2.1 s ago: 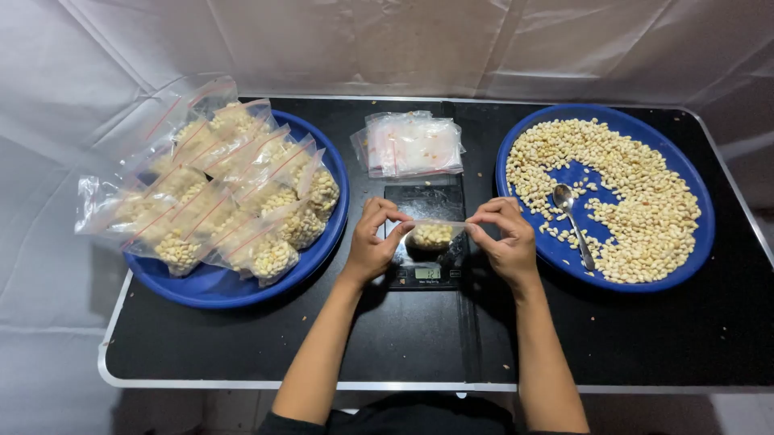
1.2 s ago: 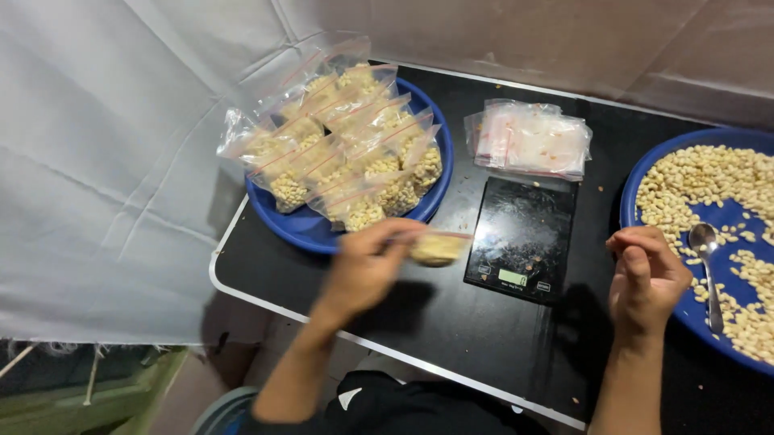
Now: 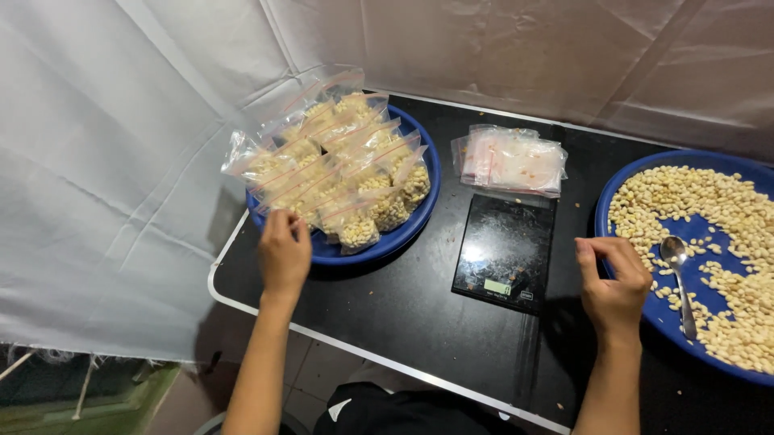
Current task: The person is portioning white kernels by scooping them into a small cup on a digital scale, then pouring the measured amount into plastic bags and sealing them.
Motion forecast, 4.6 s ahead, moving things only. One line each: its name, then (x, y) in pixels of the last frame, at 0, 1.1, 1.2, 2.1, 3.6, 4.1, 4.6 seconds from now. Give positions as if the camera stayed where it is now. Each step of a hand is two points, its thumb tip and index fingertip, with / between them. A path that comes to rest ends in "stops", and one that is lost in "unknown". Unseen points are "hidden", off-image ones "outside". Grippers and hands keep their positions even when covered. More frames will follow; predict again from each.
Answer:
clear zip bag with red seal line: (518, 162) (518, 162) (518, 162) (518, 153) (550, 153) (564, 121) (559, 143)
left hand: (300, 222)/(297, 223) (473, 172)/(470, 151) (470, 163)/(471, 152) (508, 144)/(506, 128) (545, 141)/(534, 145) (543, 130)/(530, 103) (530, 125)/(522, 146)
right hand: (584, 240)/(581, 246) (579, 240)/(574, 227) (578, 241)/(572, 229) (516, 190)/(527, 174) (568, 144)/(568, 142) (584, 145)/(583, 131) (587, 153)/(597, 133)

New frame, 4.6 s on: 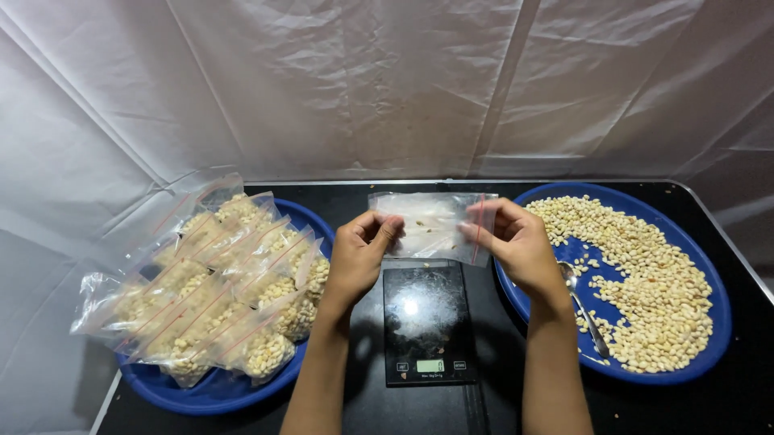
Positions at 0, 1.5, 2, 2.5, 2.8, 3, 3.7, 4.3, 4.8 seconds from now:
clear zip bag with red seal line: (435, 225) (434, 217) (437, 217) (430, 226) (428, 228) (432, 224) (448, 213) (426, 231) (440, 249)
left hand: (404, 215)/(403, 234) (398, 215)/(398, 210) (394, 219)/(391, 203) (381, 202)/(388, 213) (381, 202)/(389, 215) (379, 201)/(391, 197) (406, 218)/(404, 223) (453, 262)/(424, 197) (466, 274)/(445, 225)
right hand: (461, 229)/(464, 209) (481, 213)/(495, 191) (481, 216)/(491, 190) (471, 225)/(476, 194) (469, 227)/(473, 195) (475, 225)/(481, 194) (493, 218)/(504, 186) (434, 249)/(432, 216) (443, 250)/(446, 204)

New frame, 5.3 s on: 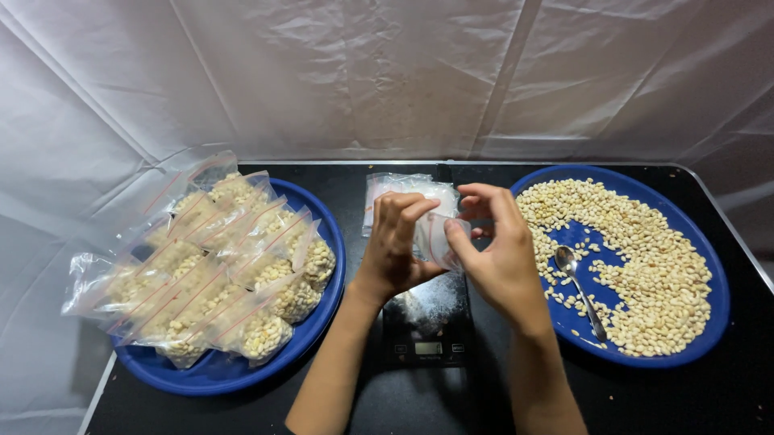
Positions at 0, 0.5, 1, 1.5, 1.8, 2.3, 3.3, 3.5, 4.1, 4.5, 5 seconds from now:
clear zip bag with red seal line: (440, 234) (437, 226) (446, 209) (449, 210) (458, 206) (454, 206) (442, 208) (445, 219) (428, 221) (427, 217) (398, 210)
left hand: (459, 249)/(439, 203) (445, 237)/(428, 198) (403, 212)/(401, 194) (405, 202)/(402, 203) (419, 219)/(397, 184) (413, 211)/(404, 196) (443, 236)/(398, 182) (479, 252)/(442, 183) (460, 245)/(416, 186) (453, 251)/(413, 178) (430, 222)/(390, 184)
right hand: (450, 223)/(458, 191) (420, 253)/(425, 231) (476, 211)/(463, 205) (484, 203)/(469, 203) (493, 197)/(479, 195) (489, 197)/(476, 194) (467, 204)/(455, 199) (436, 221)/(429, 218) (455, 223)/(442, 213) (441, 250)/(437, 244) (552, 233)/(550, 212)

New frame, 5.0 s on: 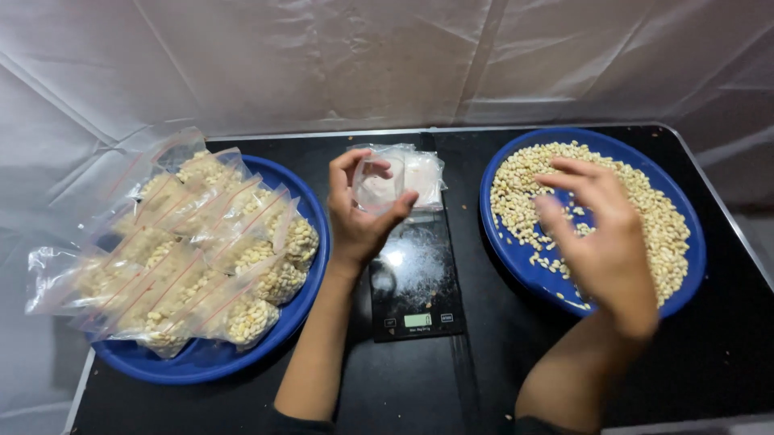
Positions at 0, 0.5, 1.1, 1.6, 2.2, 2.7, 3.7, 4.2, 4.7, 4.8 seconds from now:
clear zip bag with red seal line: (379, 184) (414, 186) (406, 232) (418, 234) (435, 233) (432, 240) (419, 239) (419, 241) stops
metal spoon: (565, 251) (562, 243) (594, 242) (541, 227) (572, 220) (479, 237) (597, 286) (537, 220) (535, 203) (534, 202)
left hand: (413, 195)/(369, 155) (442, 194)/(401, 162) (442, 238)/(389, 203) (455, 241)/(406, 207) (468, 246)/(426, 211) (465, 250)/(418, 209) (452, 258)/(402, 207) (454, 263)/(401, 208) stops
right hand: (540, 201)/(537, 179) (570, 263)/(576, 265) (605, 254)/(607, 250) (545, 229)/(541, 225) (581, 225)/(579, 218) (488, 228)/(495, 224) (633, 295)/(625, 290) (547, 225)/(542, 223) (545, 209)/(542, 200) (549, 200)/(547, 194)

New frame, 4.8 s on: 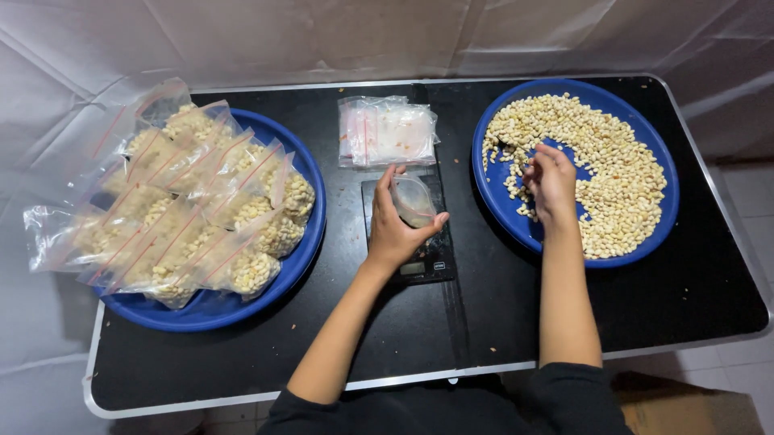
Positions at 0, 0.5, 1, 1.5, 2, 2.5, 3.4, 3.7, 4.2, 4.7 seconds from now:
clear zip bag with red seal line: (412, 199) (411, 201) (412, 201) (421, 191) (424, 189) (423, 189) (416, 198) stops
metal spoon: (525, 155) (528, 147) (545, 162) (567, 170) (499, 158) (454, 171) (607, 131) (586, 128) (559, 142) (559, 147)
left hand: (447, 219)/(395, 166) (444, 219)/(397, 172) (448, 216)/(400, 175) (452, 199)/(409, 167) (454, 199)/(408, 163) (454, 206)/(407, 166) (418, 216)/(395, 169) (410, 213)/(400, 171) (451, 227)/(392, 167) (448, 209)/(394, 167)
right hand: (538, 153)/(537, 147) (561, 146)/(545, 142) (589, 168)/(567, 159) (621, 171)/(587, 166) (560, 134)/(523, 145) (443, 170)/(436, 172) (637, 130)/(627, 126) (614, 127)/(599, 124) (600, 130)/(580, 136) (616, 128)/(587, 138)

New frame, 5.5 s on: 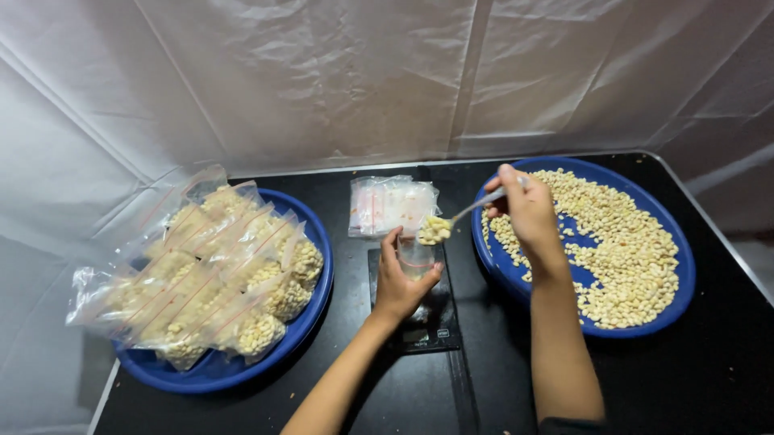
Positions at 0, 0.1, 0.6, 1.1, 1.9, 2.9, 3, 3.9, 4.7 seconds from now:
metal spoon: (467, 210) (450, 216) (525, 194) (595, 224) (549, 225) (470, 219) (450, 226) (569, 175) (562, 216)
left hand: (441, 269)/(398, 228) (441, 270)/(398, 230) (439, 279)/(400, 233) (425, 285)/(392, 231) (416, 284)/(394, 239) (431, 289)/(393, 235) stops
right hand: (503, 165)/(486, 187) (480, 174)/(465, 194) (572, 167)/(559, 172) (625, 228)/(616, 225) (572, 227)/(563, 225) (496, 208)/(491, 209) (476, 214)/(473, 214) (606, 190)/(594, 173) (577, 227)/(563, 217)

